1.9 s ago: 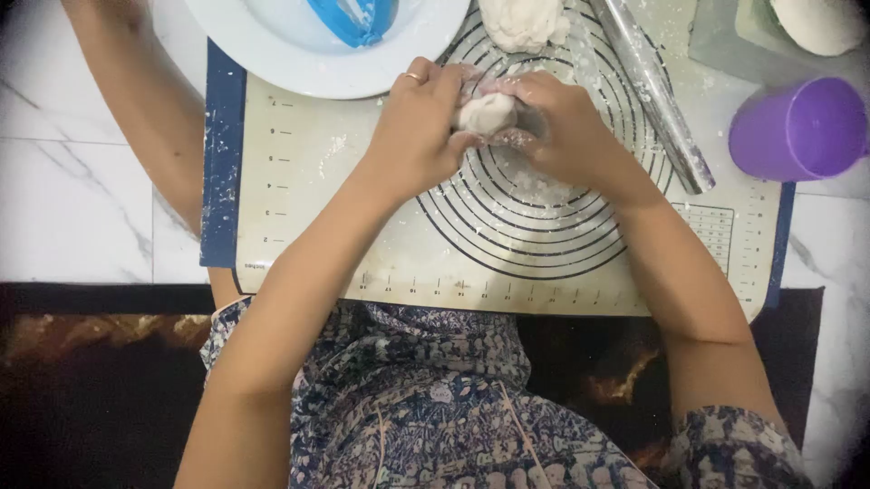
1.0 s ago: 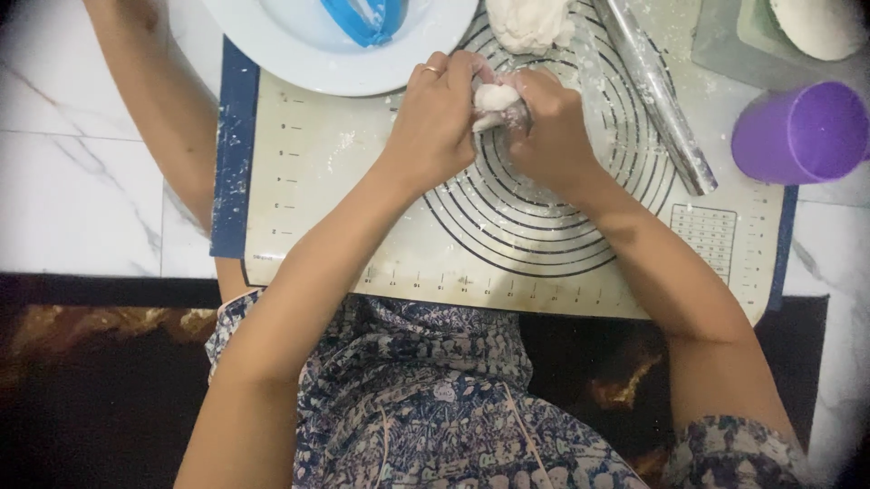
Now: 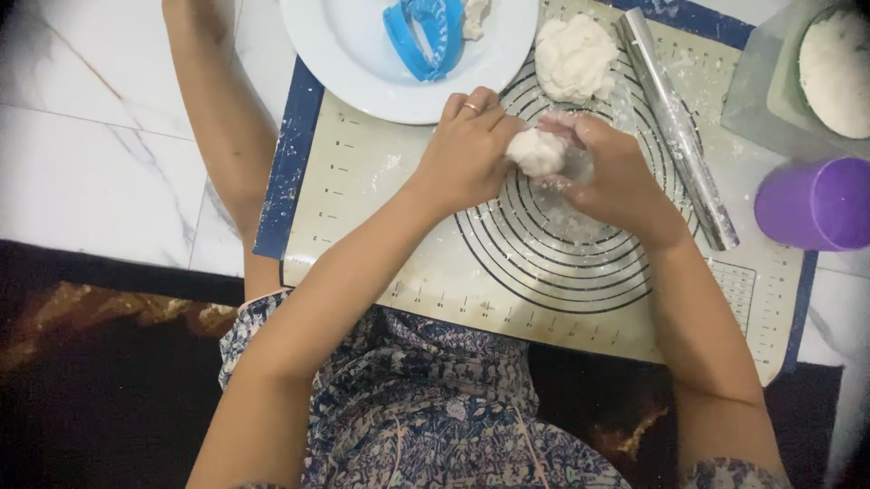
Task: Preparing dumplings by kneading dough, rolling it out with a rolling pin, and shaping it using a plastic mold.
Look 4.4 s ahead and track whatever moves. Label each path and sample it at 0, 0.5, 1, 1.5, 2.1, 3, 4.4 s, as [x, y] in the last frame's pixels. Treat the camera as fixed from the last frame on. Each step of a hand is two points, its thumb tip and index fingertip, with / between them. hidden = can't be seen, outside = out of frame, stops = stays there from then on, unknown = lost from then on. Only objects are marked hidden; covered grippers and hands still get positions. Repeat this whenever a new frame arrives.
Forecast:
small white dough ball: [536, 152] [532, 152] [531, 148] [531, 138] [545, 141] [559, 138] [646, 130]
left hand: [505, 153]/[521, 129] [521, 178]/[522, 132] [520, 160]/[519, 127] [518, 150]/[516, 123] [536, 145]/[527, 131] [543, 91]/[559, 67] [556, 72]/[559, 64]
right hand: [540, 187]/[544, 118] [526, 172]/[541, 134] [539, 166]/[537, 136] [545, 145]/[539, 124] [555, 145]/[547, 133] [554, 163]/[563, 125] [683, 55]/[656, 126]

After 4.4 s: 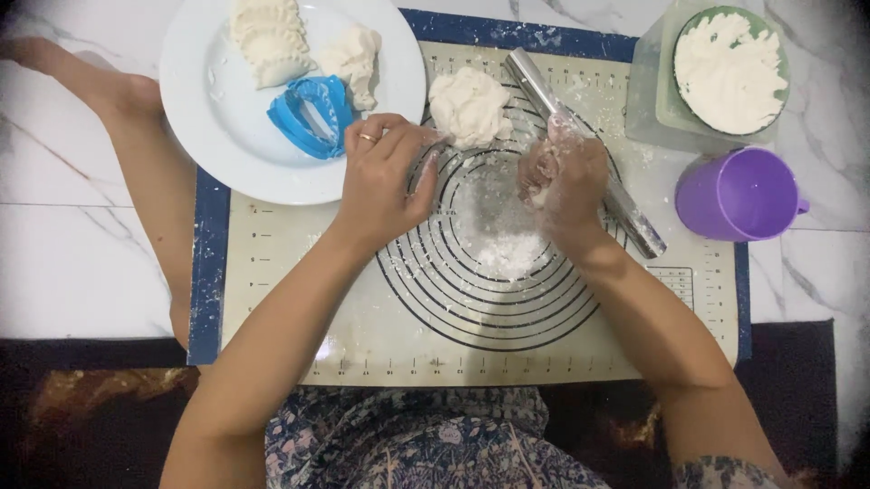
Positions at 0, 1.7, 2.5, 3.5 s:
small white dough ball: [542, 187] [509, 149] [452, 204] hidden
left hand: [436, 150]/[439, 140] [399, 158]/[406, 136] [469, 263]/[464, 172] [441, 190]/[438, 186]
right hand: [560, 110]/[551, 182] [503, 123]/[490, 114] [474, 205]/[431, 179] [505, 377]/[509, 378]

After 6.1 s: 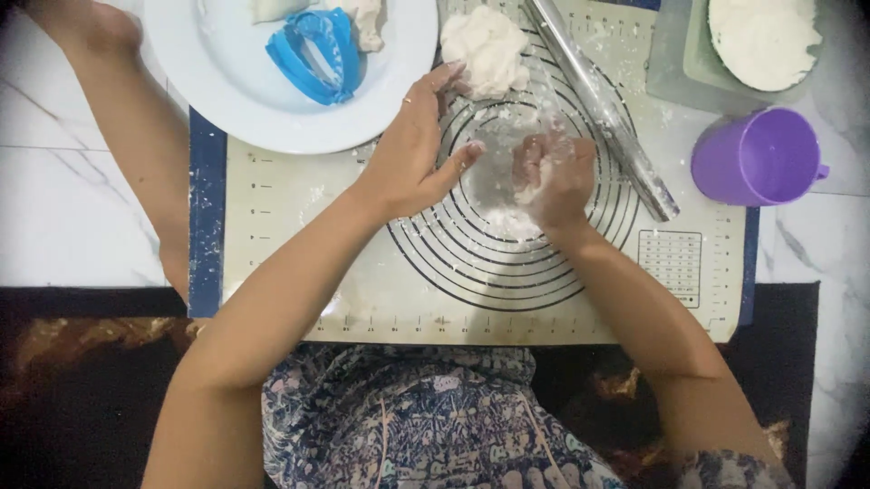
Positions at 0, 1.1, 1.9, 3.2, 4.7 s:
small white dough ball: [536, 179] [471, 138] [465, 154] [488, 119] [477, 134]
left hand: [478, 142]/[454, 66] [486, 165]/[472, 108] [466, 200]/[457, 80] [485, 157]/[474, 79] [474, 144]/[467, 131]
right hand: [552, 135]/[534, 157] [517, 99]/[523, 63] [504, 122]/[511, 98] [480, 157]/[513, 96] [494, 139]/[490, 124]

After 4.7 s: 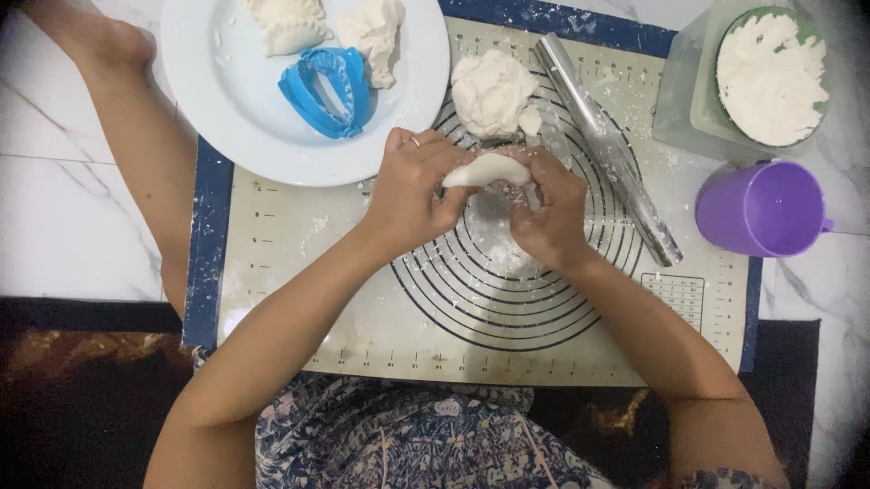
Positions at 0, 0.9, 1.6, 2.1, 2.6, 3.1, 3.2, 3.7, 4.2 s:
small white dough ball: [487, 170] [498, 167] [498, 155] [496, 165] [514, 158] [491, 162] [488, 168] stops
left hand: [484, 179]/[477, 166] [478, 183]/[485, 165] [483, 172]/[477, 155] [480, 169]/[483, 158] [476, 166]/[488, 181] [493, 191]/[486, 141] [492, 192]/[486, 146] [483, 191]/[485, 153] [480, 183]/[484, 164]
right hand: [504, 175]/[500, 161] [523, 159]/[520, 149] [497, 179]/[514, 135] [494, 176]/[505, 148] [511, 163]/[518, 141] [498, 206]/[515, 139] [498, 195]/[509, 141] [492, 196]/[506, 151] [502, 193]/[507, 156]

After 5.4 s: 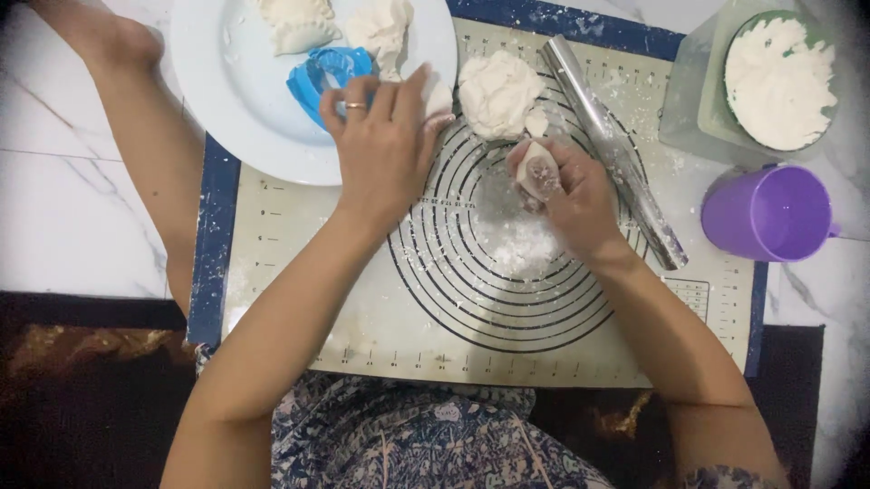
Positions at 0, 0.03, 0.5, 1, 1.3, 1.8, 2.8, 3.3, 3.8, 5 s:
small white dough ball: [537, 171] [536, 171] [557, 151] [509, 181] [483, 198] [485, 191] [504, 183] [483, 193] [476, 198] [485, 188]
short folded dough strip: [438, 101] [436, 100] [441, 104] [435, 105] [435, 105] [435, 105] [437, 103] [441, 104] [440, 93] [417, 101]
left hand: [447, 111]/[425, 66] [445, 107]/[420, 68] [442, 124]/[437, 85] [472, 158]/[469, 134] [464, 215]/[463, 182] [459, 200]/[466, 168] [449, 113]/[427, 97] [441, 120]/[429, 103] [429, 106]/[419, 71] [464, 197]/[468, 173]
right hand: [526, 169]/[513, 165] [522, 172]/[511, 168] [547, 143]/[535, 151] [506, 205]/[479, 160] [516, 221]/[481, 181] [498, 213]/[482, 173] [494, 197]/[498, 164] [484, 210]/[479, 183] [486, 222]/[471, 178] [521, 215]/[486, 177]

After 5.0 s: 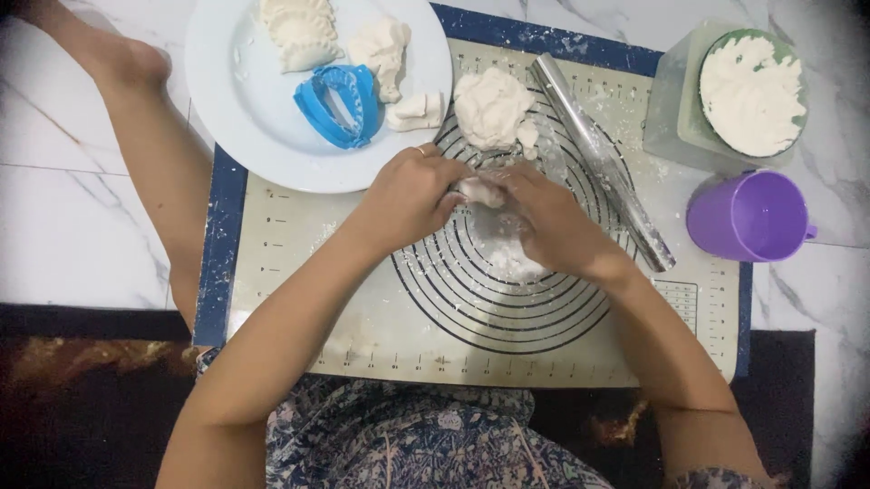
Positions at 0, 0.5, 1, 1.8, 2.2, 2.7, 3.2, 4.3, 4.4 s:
small white dough ball: [480, 192] [476, 201] [474, 200] [469, 173] [467, 192] [471, 198] [475, 188] [483, 193] [483, 190]
left hand: [460, 201]/[463, 178] [463, 208]/[467, 147] [474, 216]/[467, 139] [465, 184]/[461, 132] [465, 216]/[457, 174] [460, 218]/[461, 181] [462, 181]/[464, 179] stops
right hand: [514, 217]/[480, 181] [477, 220]/[477, 180] [488, 213]/[470, 187] [481, 179]/[479, 171] [488, 207]/[476, 186] [486, 206]/[481, 192] [484, 188]/[475, 179] [486, 199]/[485, 186] [483, 196]/[482, 185]

